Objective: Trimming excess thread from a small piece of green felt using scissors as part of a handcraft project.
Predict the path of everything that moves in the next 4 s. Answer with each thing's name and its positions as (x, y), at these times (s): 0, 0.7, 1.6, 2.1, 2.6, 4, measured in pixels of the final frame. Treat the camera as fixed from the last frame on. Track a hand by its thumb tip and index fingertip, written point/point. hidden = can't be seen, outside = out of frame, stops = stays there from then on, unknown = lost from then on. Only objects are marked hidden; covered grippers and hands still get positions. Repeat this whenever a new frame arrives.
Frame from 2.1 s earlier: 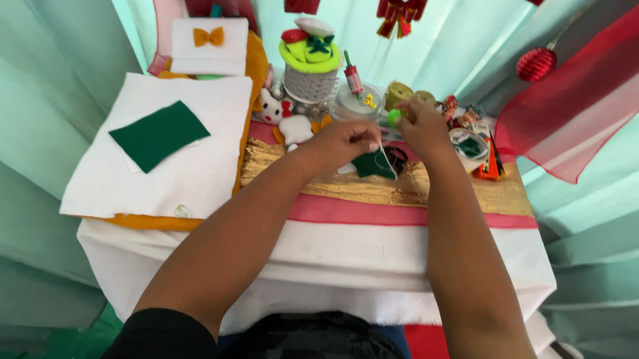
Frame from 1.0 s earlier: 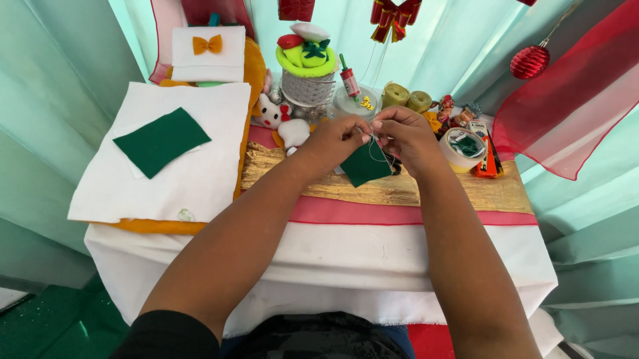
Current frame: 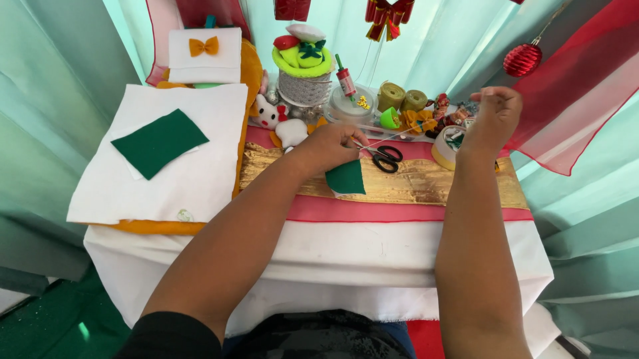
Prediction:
green and white felt piece: (345, 177) (348, 157) (355, 168) (354, 170) (355, 167) (353, 192)
needle with white thread: (419, 123) (377, 124) (377, 121) (379, 121) (385, 123) (384, 135)
left hand: (357, 153)/(365, 146) (352, 128)/(363, 110) (362, 140)/(367, 109) (361, 142)/(368, 113) (362, 141)/(363, 134) (371, 168)/(369, 167)
right hand: (490, 88)/(492, 92) (394, 117)/(393, 103) (398, 106)/(386, 107) (407, 102)/(395, 105) (415, 105)/(406, 109) (400, 108)/(390, 111)

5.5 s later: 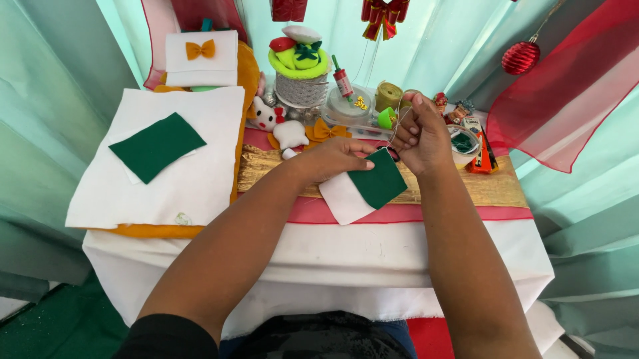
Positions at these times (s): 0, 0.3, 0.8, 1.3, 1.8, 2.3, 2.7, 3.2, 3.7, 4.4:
green and white felt piece: (363, 185) (362, 186) (362, 187) (316, 137) (304, 111) (304, 111) (349, 151) (344, 149) stops
needle with white thread: (396, 122) (395, 122) (385, 130) (389, 140) (452, 92) (477, 89) (396, 104) (362, 115) (361, 113) (359, 123)
left hand: (373, 166)/(383, 154) (375, 163)/(381, 151) (375, 167)/(379, 161) (321, 108)/(335, 79) (287, 96)/(278, 62) (278, 90)/(280, 64) (350, 121)/(347, 109) (352, 116)/(352, 113) stops
right hand: (419, 95)/(408, 95) (415, 97)/(404, 97) (396, 108)/(384, 107) (392, 119)/(388, 126) (475, 94)/(472, 102) (500, 89)/(493, 93) (419, 100)/(414, 100) (375, 121)/(368, 108) (370, 119)/(365, 111) (365, 131)/(356, 129)

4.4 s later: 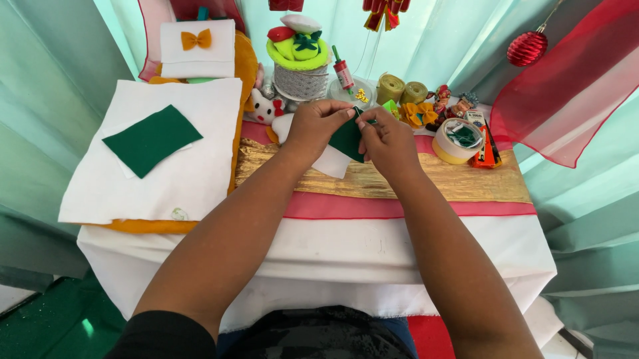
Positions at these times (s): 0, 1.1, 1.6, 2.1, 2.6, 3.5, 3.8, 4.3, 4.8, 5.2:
green and white felt piece: (342, 143) (340, 147) (342, 146) (356, 119) (355, 120) (347, 145) stops
right hand: (366, 125)/(356, 123) (360, 125)/(355, 124) (360, 124)/(357, 122) (357, 123)/(354, 132) (358, 128)/(352, 142) (363, 128)/(362, 145) (362, 131)/(364, 149) (370, 126)/(369, 144) (363, 130)/(365, 149) (364, 130)/(364, 150)

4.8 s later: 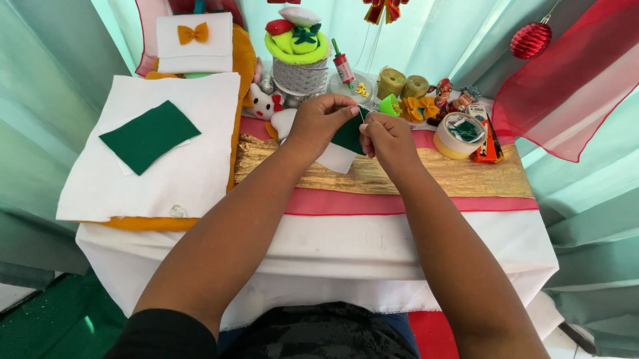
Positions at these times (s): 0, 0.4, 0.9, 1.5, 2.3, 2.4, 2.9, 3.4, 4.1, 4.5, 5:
green and white felt piece: (345, 140) (346, 139) (346, 140) (346, 140) (346, 143) (346, 143) (348, 136) (351, 141) (359, 151) stops
needle with white thread: (361, 115) (362, 114) (362, 115) (362, 115) (363, 114) (363, 114) (359, 113) (365, 117) (373, 134) (371, 129) (372, 127)
left hand: (356, 107)/(357, 104) (356, 109)/(357, 105) (356, 108)/(359, 105) (356, 109)/(357, 106) (358, 109)/(354, 107) (358, 111)/(357, 108) (351, 104)/(352, 104) (358, 115)/(359, 112) (371, 132)/(374, 129) (369, 126)/(373, 122) (368, 128)/(371, 124)
right hand: (363, 125)/(365, 145) (364, 125)/(364, 145) (363, 126)/(366, 145) (364, 126)/(367, 146) (361, 124)/(362, 141) (361, 121)/(361, 139) (372, 117)/(374, 102) (381, 103)/(378, 100) (375, 112)/(371, 115) stops

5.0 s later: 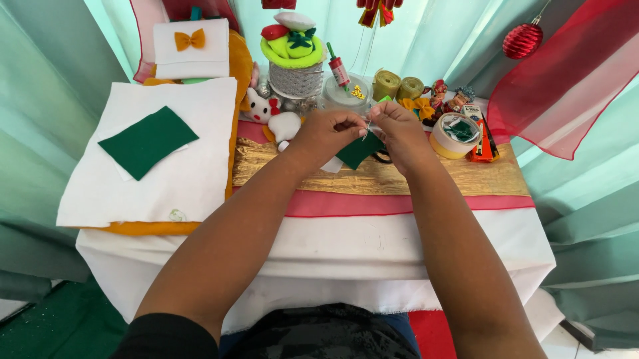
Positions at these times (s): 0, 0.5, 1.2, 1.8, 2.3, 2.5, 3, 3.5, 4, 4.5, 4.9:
green and white felt piece: (354, 152) (356, 153) (354, 156) (349, 126) (350, 134) (352, 136) (347, 112) (345, 114) (355, 110) (353, 113) (350, 114)
needle with white thread: (367, 129) (374, 119) (407, 110) (387, 116) (364, 112) (362, 114) (341, 116) (332, 143) (345, 114) (338, 141) (337, 143)
left hand: (364, 129)/(366, 125) (363, 134)/(365, 131) (359, 140)/(362, 141) (345, 110)/(347, 110) (352, 115)/(350, 108) (352, 115)/(349, 110) (339, 103)/(337, 97) (335, 99)/(341, 90) (345, 106)/(350, 98) stops
right hand: (370, 109)/(371, 118) (392, 91)/(381, 110) (467, 81)/(461, 85) (433, 93)/(426, 93) (362, 112)/(362, 107) (360, 110)/(360, 105) (342, 133)/(339, 132) (332, 167)/(327, 166) (340, 126)/(338, 127) (338, 132)/(336, 143) (336, 134)/(335, 147)

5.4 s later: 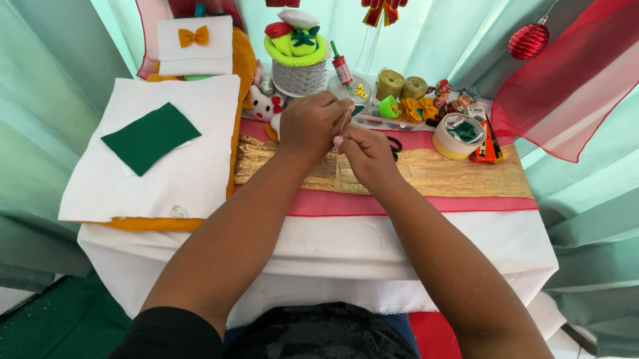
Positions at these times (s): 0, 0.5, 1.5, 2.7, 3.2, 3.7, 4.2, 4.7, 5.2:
green and white felt piece: (355, 112) (354, 111) (344, 131) (334, 138) (334, 137) (335, 138) (335, 138) (337, 137) (340, 139)
black-handled scissors: (393, 147) (393, 147) (379, 149) (375, 121) (374, 121) (374, 121) (376, 119) (383, 141) (385, 145)
needle with white thread: (338, 143) (338, 141) (348, 126) (338, 133) (339, 133) (339, 134) (338, 135) (340, 135) (343, 137)
left hand: (347, 108)/(348, 106) (349, 112)/(341, 113) (344, 101)/(342, 96) (331, 104)/(333, 79) (332, 106)/(335, 81) (332, 106)/(335, 81) (333, 106)/(336, 82) (331, 105)/(341, 85) (331, 108)/(341, 88)
right hand: (339, 137)/(341, 154) (337, 139)/(340, 154) (381, 156)/(375, 139) (378, 134)/(374, 110) (379, 133)/(374, 111) (380, 132)/(375, 111) (383, 129)/(376, 110) (388, 143)/(382, 131) (388, 153)/(381, 135)

